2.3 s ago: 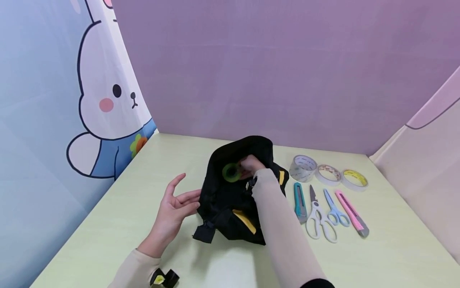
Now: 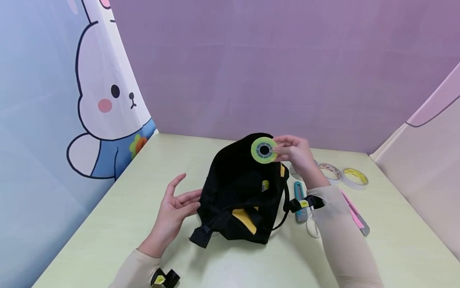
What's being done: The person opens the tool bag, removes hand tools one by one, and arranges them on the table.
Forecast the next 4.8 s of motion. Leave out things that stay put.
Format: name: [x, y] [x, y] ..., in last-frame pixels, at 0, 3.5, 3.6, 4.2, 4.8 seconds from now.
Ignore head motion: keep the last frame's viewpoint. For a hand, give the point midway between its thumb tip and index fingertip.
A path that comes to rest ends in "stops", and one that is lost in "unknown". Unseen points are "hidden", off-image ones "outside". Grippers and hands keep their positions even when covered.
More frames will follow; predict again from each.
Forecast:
green tape roll: [264, 150] hidden [367, 208] stops

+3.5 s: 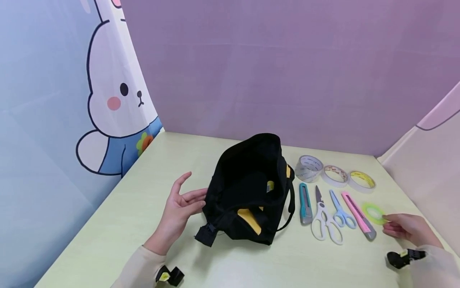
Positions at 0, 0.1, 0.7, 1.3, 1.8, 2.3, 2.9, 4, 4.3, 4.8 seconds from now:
yellow glue stick: [270, 186] [270, 186] [270, 186] [270, 186] [270, 186] [270, 186] [270, 186] [265, 188] [262, 186] [254, 185]

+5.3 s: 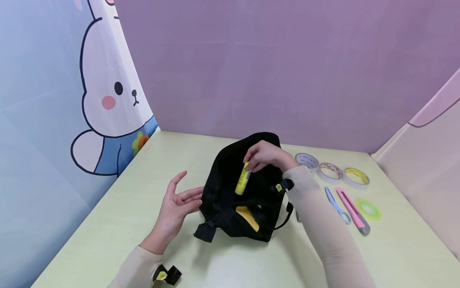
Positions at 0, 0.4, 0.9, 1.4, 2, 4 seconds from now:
yellow glue stick: [243, 179] [246, 167] [254, 146] [278, 131] [315, 134] [384, 176]
right hand: [245, 167] [257, 161] [271, 147] [288, 138] [310, 140] [374, 184]

